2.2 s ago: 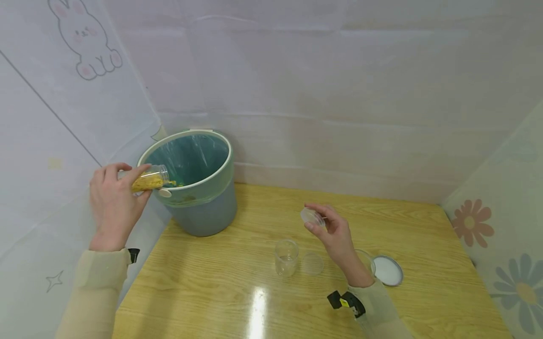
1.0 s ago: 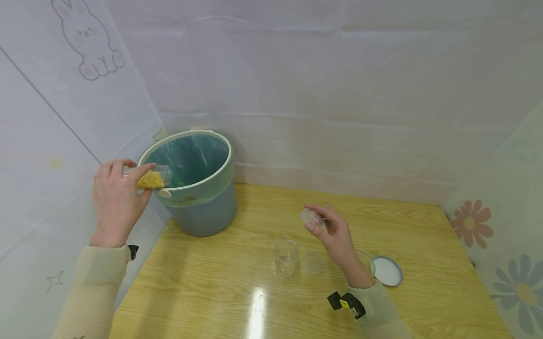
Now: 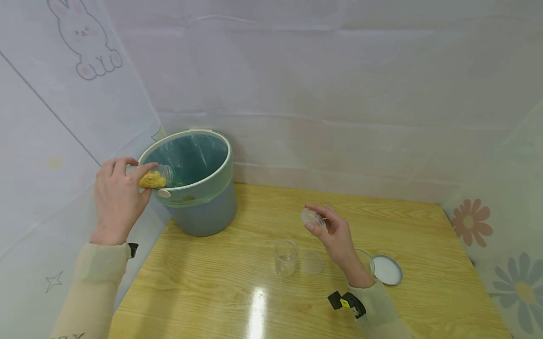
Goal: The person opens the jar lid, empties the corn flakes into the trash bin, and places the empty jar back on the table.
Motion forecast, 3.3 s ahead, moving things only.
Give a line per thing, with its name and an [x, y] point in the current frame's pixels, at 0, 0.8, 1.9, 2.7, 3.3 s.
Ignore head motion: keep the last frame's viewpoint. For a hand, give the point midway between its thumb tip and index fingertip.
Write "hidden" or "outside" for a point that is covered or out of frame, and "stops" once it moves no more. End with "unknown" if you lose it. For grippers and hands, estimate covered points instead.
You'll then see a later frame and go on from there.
small clear plastic jar: [152, 176] [152, 175] [155, 174] [158, 174] [154, 158]
left hand: [154, 176] [154, 175] [153, 171] [154, 170] [151, 156]

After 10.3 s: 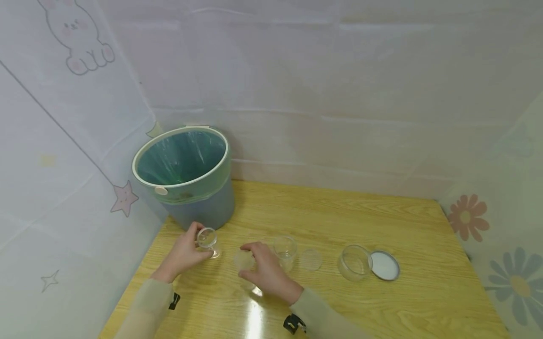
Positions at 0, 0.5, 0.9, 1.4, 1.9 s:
left hand: [214, 243] [216, 246] [216, 247] [216, 244] [218, 232]

